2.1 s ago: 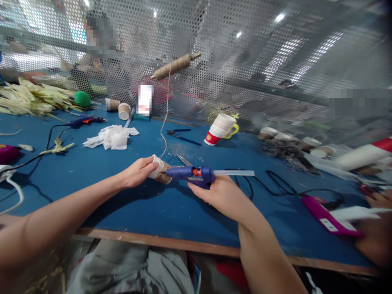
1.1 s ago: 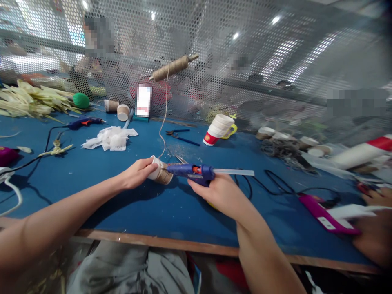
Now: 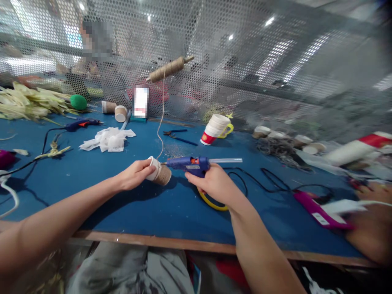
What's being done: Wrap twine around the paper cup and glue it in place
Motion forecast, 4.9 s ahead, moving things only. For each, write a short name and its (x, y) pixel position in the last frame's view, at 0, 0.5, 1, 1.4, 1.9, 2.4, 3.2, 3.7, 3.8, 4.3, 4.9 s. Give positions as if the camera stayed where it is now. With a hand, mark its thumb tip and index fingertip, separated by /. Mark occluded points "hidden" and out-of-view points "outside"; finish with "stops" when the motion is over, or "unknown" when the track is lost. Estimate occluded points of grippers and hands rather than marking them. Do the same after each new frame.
twine-wrapped paper cup: (159, 171) (160, 173) (164, 166) (166, 169) (167, 175) (161, 177) (163, 184) (167, 189) (168, 189) (171, 188) (172, 186)
blue hot glue gun: (191, 164) (191, 161) (197, 149) (192, 149) hidden hidden hidden (198, 153) stops
jute twine strand: (160, 127) (160, 127) (160, 127) (160, 127) (174, 121) (184, 118) (181, 120) (176, 125) (176, 127) (171, 129) (169, 128)
left hand: (157, 166)/(159, 172) (158, 168)/(160, 174) (159, 169)/(164, 171) (160, 172)/(166, 174) (160, 173)/(166, 177) (159, 166)/(159, 173) (163, 171)/(162, 181) (166, 178)/(167, 187) (166, 179)/(167, 188) (165, 183)/(169, 189) (164, 189)/(168, 194)
right hand: (187, 174)/(194, 182) (185, 171)/(192, 177) (194, 149)/(198, 156) (191, 145)/(194, 152) (176, 148)/(176, 152) (187, 148)/(186, 151) (184, 149)/(184, 153) (177, 151)/(179, 154) (177, 152)/(179, 155) (174, 155)/(175, 160) (171, 160)/(172, 165)

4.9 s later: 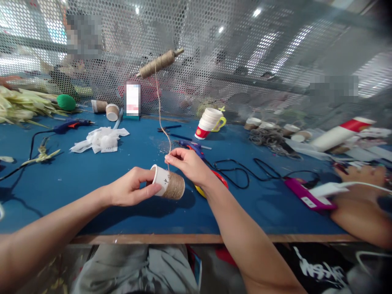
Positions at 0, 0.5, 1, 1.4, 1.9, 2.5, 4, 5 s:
twine-wrapped paper cup: (168, 183) (167, 181) (155, 163) (154, 159) (154, 162) (160, 177) (161, 204) (154, 172)
blue hot glue gun: (193, 149) (193, 149) (193, 149) (193, 149) (193, 149) (193, 149) (193, 149) (194, 138)
jute twine strand: (160, 124) (158, 122) (151, 116) (151, 116) (151, 116) (150, 115) (139, 125) (137, 122)
left hand: (160, 186)/(164, 191) (160, 187)/(164, 191) (149, 153)/(155, 157) (150, 154)/(156, 154) (151, 158)/(158, 158) (160, 173)/(160, 178) (168, 190)/(164, 201) (154, 160)/(155, 172)
right hand: (165, 157)/(167, 161) (161, 162)/(163, 166) (165, 155)/(162, 154) (163, 164)/(162, 148) (158, 173)/(160, 155) (158, 157)/(155, 158) (149, 177)/(140, 178) (186, 149)/(189, 150)

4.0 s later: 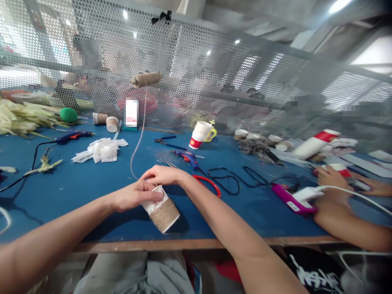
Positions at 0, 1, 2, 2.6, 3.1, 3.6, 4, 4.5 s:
twine-wrapped paper cup: (160, 209) (152, 180) (150, 179) (150, 180) (151, 180) stops
blue hot glue gun: (188, 158) (188, 149) (177, 174) (178, 176) (179, 176) (181, 172) (181, 170) (182, 173)
left hand: (166, 196)/(163, 207) (153, 168)/(153, 180) (151, 168)/(153, 176) (151, 168)/(154, 176) (152, 169)/(154, 178) (152, 170)/(152, 181) stops
right hand: (148, 185)/(139, 187) (182, 159)/(184, 159) (176, 183)/(177, 183) (176, 184)/(176, 184) (177, 184)/(177, 185) (179, 181)/(182, 186) (178, 178)/(188, 187) (178, 182)/(179, 183)

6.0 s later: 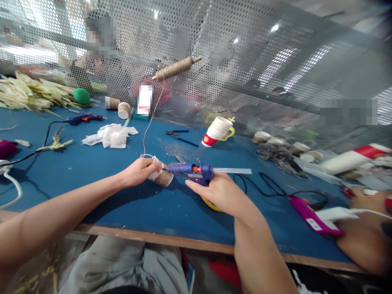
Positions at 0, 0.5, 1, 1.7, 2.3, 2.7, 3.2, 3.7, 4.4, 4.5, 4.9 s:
blue hot glue gun: (194, 171) (193, 171) (191, 176) (197, 166) (195, 171) (191, 176) (194, 173) (198, 167) (203, 150) (205, 145) (198, 148)
right hand: (189, 181)/(191, 185) (189, 181)/(192, 186) (188, 184)/(187, 185) (190, 176)/(201, 188) (190, 180)/(194, 189) (189, 185)/(190, 191) (189, 183)/(195, 193) (191, 178)/(202, 187) (194, 158)/(198, 161) (198, 151)/(202, 152) (194, 148)/(199, 156)

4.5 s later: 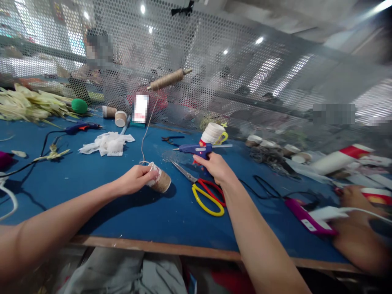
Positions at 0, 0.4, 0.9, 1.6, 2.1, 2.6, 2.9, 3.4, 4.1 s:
twine-wrapped paper cup: (158, 179) (160, 181) (162, 187) (164, 187) (163, 188) (166, 189) (167, 189) (166, 188) (166, 182)
blue hot glue gun: (198, 151) (193, 154) (191, 160) stops
jute twine strand: (148, 128) (148, 128) (149, 133) (158, 134) (157, 136) (156, 136) (157, 136) (158, 136) (153, 129)
left hand: (159, 172)/(156, 182) (160, 174)/(158, 186) (162, 183)/(156, 193) (163, 175)/(166, 186) (163, 176)/(165, 187) (163, 180)/(165, 191) (163, 182)/(164, 194) (163, 183)/(162, 195) (160, 175)/(165, 183)
right hand: (193, 157)/(196, 158) (189, 154)/(194, 161) (149, 173)/(151, 175) (170, 162)/(173, 164) (172, 163)/(175, 165) (169, 164)/(173, 169) (166, 167)/(170, 172) (165, 169)/(169, 174) (172, 157)/(166, 169)

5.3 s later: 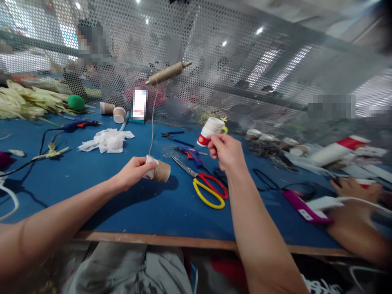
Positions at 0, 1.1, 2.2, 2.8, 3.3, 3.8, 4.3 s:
blue hot glue gun: (190, 154) (186, 162) (184, 171) (184, 172) (183, 175) (185, 172) (186, 172)
right hand: (209, 136)/(205, 142) (181, 171)/(185, 175) (183, 179)/(188, 185) (184, 179)/(184, 183) (183, 180)/(181, 183) (185, 178)/(186, 183) (184, 180)/(188, 186)

